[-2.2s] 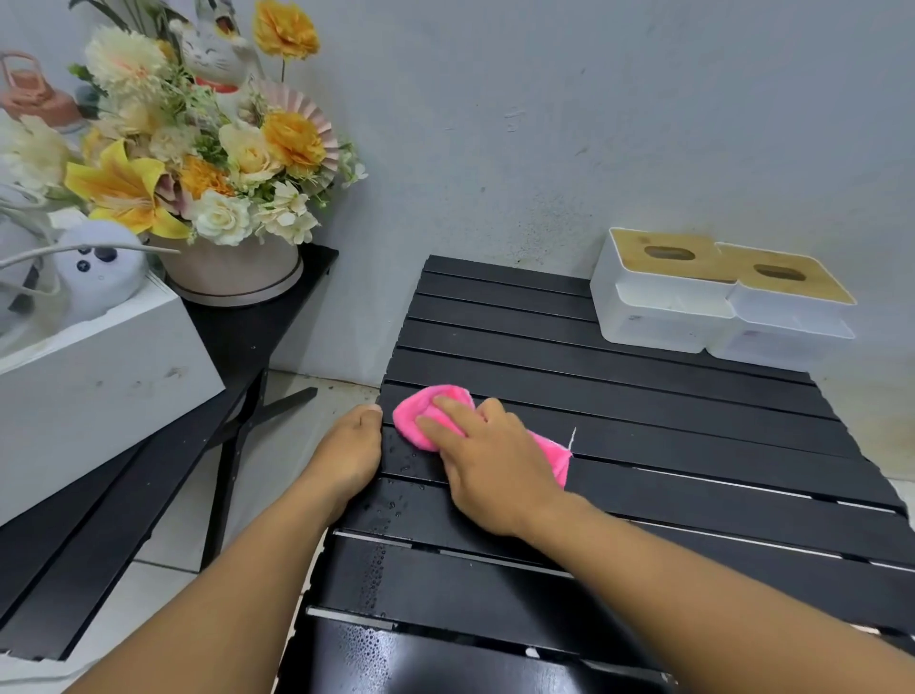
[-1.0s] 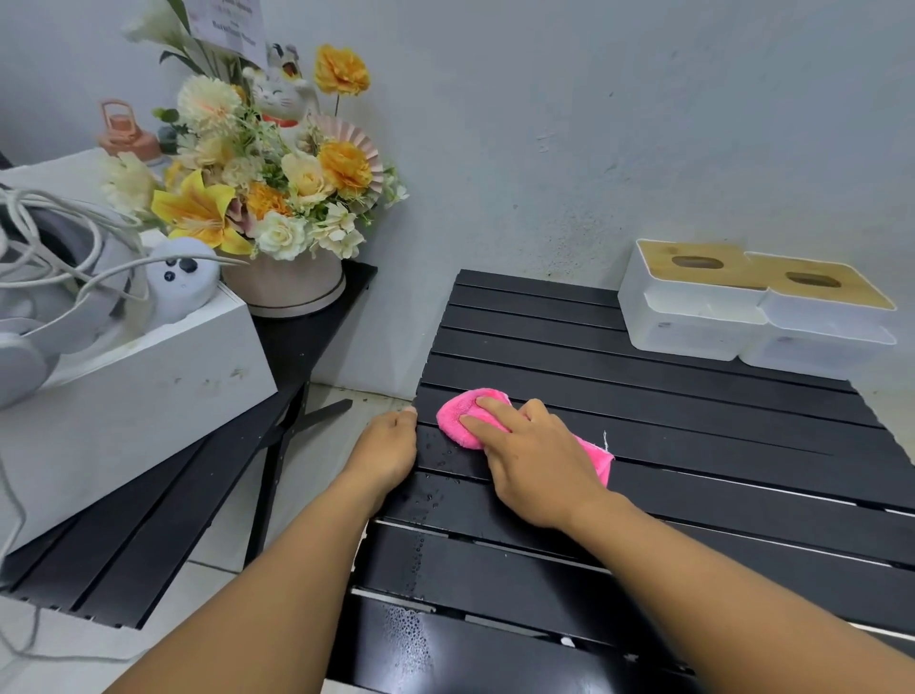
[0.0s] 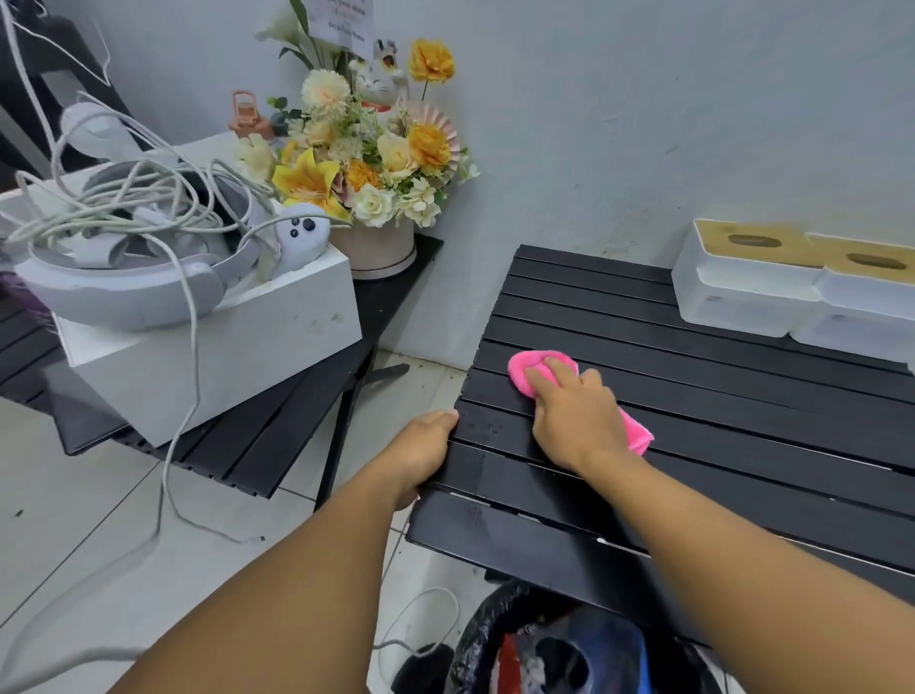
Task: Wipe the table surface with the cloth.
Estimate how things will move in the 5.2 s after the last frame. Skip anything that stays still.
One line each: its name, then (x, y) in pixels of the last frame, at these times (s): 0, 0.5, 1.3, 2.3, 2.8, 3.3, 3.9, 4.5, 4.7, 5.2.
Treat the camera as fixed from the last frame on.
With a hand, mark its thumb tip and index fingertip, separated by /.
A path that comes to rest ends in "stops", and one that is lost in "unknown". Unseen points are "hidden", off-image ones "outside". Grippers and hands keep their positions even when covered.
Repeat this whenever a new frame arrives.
pink cloth: (543, 369) (498, 374) (479, 376) (534, 451) (596, 414) (575, 463) (514, 399) (476, 480) (483, 473) (482, 441)
left hand: (455, 412)/(475, 431) (455, 413)/(474, 430) (454, 415)/(471, 435) (453, 408)/(474, 427) (442, 445)/(458, 465) (431, 476)/(438, 493) (430, 472)/(442, 481) (438, 425)/(440, 436) (447, 419)/(442, 432) (448, 417)/(444, 437)
right hand: (546, 397)/(532, 374) (506, 396)/(487, 373) (485, 401)/(469, 374) (554, 490)/(526, 462) (603, 445)/(588, 419) (593, 501)/(570, 470) (525, 427)/(511, 403) (503, 517)/(470, 491) (514, 505)/(479, 484) (510, 468)/(478, 446)

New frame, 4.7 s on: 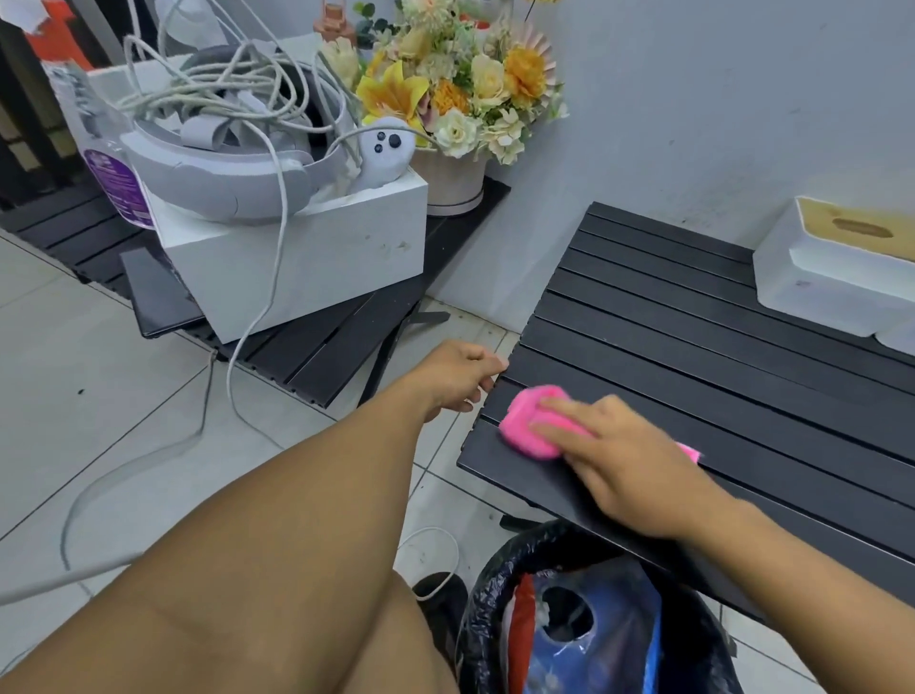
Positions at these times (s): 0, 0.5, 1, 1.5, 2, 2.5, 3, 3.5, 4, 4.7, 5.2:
pink cloth: (540, 418) (542, 387) (561, 373) (463, 443) (545, 472) (578, 459) (554, 436) (521, 409) (479, 433) (501, 442) (506, 442)
right hand: (568, 452)/(534, 428) (566, 419)/(537, 392) (577, 404)/(556, 380) (489, 482)/(450, 449) (575, 515)/(530, 478) (615, 495)/(568, 470) (588, 473)/(563, 467) (544, 454)/(518, 425) (510, 484)/(474, 449) (533, 492)/(497, 458) (529, 483)/(494, 445)

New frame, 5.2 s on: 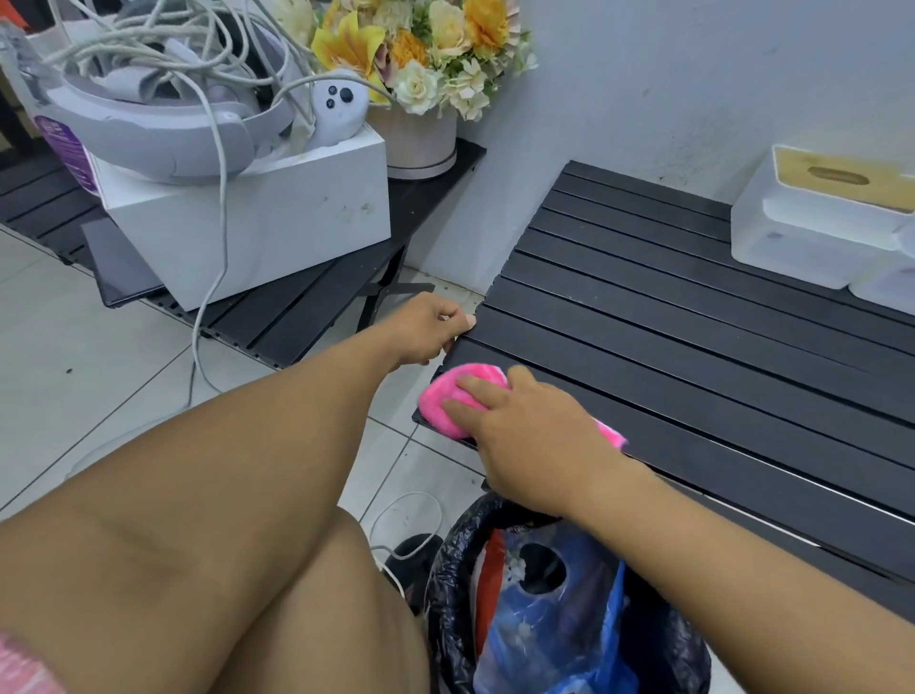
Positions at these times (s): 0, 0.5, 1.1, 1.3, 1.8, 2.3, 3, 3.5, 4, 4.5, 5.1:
pink cloth: (462, 395) (531, 415) (520, 398) (481, 343) (498, 369) (499, 362) (508, 368) (502, 349) (541, 369) (627, 401) (615, 462)
left hand: (476, 316)/(461, 339) (472, 316)/(460, 341) (439, 395)/(433, 392) (438, 397)/(430, 392) (453, 377)/(456, 364) (455, 378)/(457, 360) (454, 382)/(459, 354) (452, 379)/(456, 359) (453, 379)/(459, 359) (452, 380)/(456, 362) (488, 376)/(478, 335)
right hand: (483, 434)/(450, 399) (549, 446)/(516, 416) (544, 455)/(519, 423) (492, 370)/(468, 334) (521, 429)/(501, 381) (514, 410)/(490, 368) (540, 422)/(510, 386) (517, 397)/(491, 346) (556, 426)/(528, 378) (629, 449)/(609, 411) (639, 496)/(596, 464)

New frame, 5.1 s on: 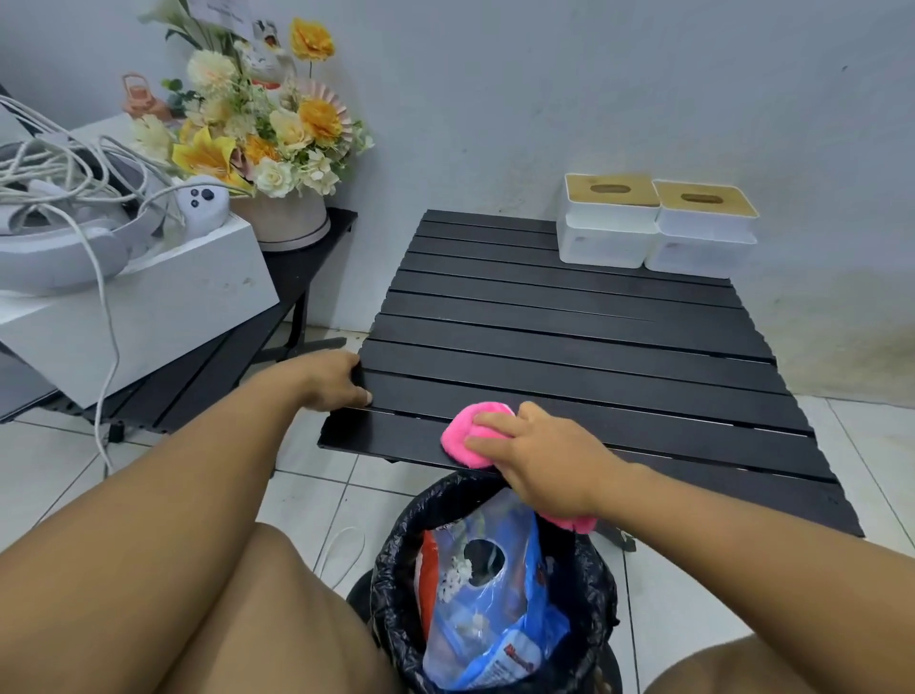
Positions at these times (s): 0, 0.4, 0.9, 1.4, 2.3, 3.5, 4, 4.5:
pink cloth: (478, 432) (486, 396) (587, 392) (611, 375) (642, 283) (714, 315) (738, 312) (731, 284)
left hand: (373, 395)/(362, 366) (444, 401)/(450, 357) (528, 415)/(530, 371) (576, 394)/(571, 359) (536, 316)/(521, 293) (631, 340)/(628, 315) (640, 343)/(629, 320) (639, 342)/(630, 317)
right hand: (498, 453)/(466, 439) (502, 421)/(474, 395) (597, 419)/(574, 389) (624, 404)/(604, 374) (653, 329)/(641, 288) (713, 347)/(709, 317) (726, 341)/(726, 324) (726, 311)/(718, 299)

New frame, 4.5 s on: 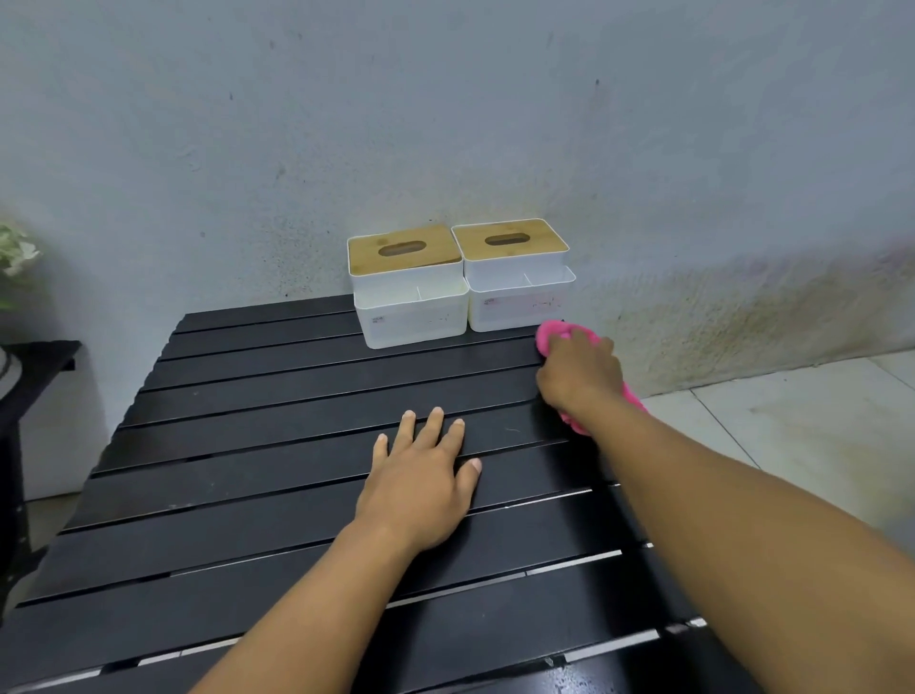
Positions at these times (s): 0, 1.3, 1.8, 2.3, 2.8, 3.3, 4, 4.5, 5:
pink cloth: (563, 336) (548, 448) (503, 439) (513, 462) (526, 529) (552, 564) (744, 592) (698, 655) (534, 656)
left hand: (473, 455)/(459, 414) (467, 457)/(457, 417) (468, 460)/(459, 418) (466, 461)/(458, 418) (468, 461)/(458, 417) (492, 569)/(493, 504) (534, 628)/(532, 547) (531, 629)/(533, 548) (428, 651)/(436, 561)
right hand: (567, 372)/(556, 354) (564, 494)/(536, 452) (514, 480)/(488, 435) (522, 513)/(495, 462) (557, 600)/(512, 542) (580, 647)/(537, 573) (779, 675)/(722, 591) outside/(663, 673) outside/(521, 670)

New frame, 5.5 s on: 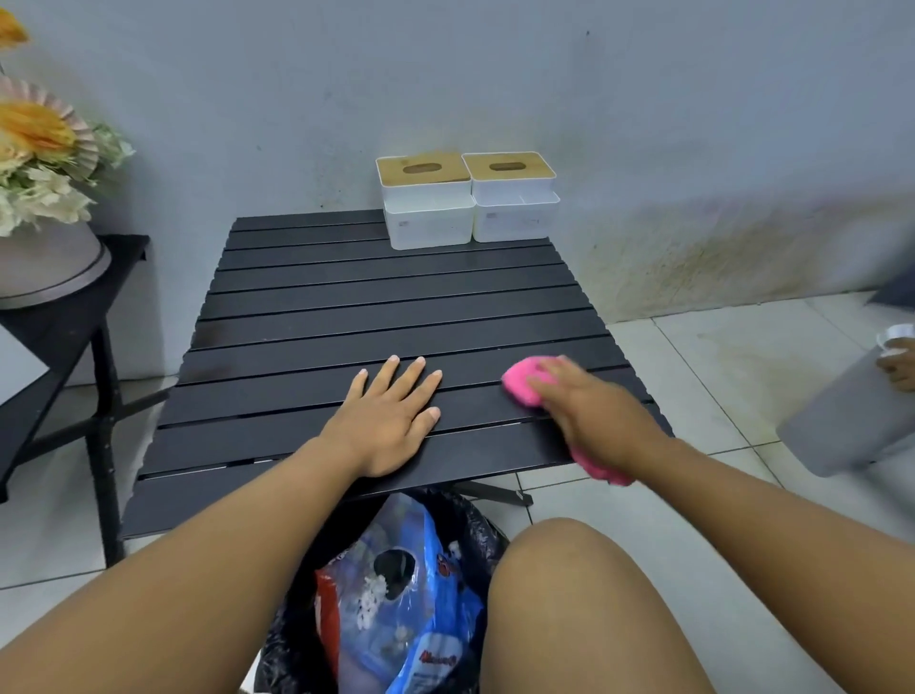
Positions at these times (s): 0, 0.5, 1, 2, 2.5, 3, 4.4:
pink cloth: (533, 379) (546, 395) (496, 374) (417, 333) (429, 289) (530, 294) (355, 403)
left hand: (433, 407)/(437, 366) (433, 406)/(437, 368) (432, 409)/(431, 367) (432, 408)/(416, 363) (340, 410)/(337, 365) (336, 408)/(333, 365) (280, 424)/(279, 378)
right hand: (560, 398)/(519, 380) (581, 422)/(532, 400) (520, 396)/(485, 376) (428, 352)/(410, 338) (437, 315)/(426, 301) (551, 329)/(535, 307) (375, 426)/(356, 413)

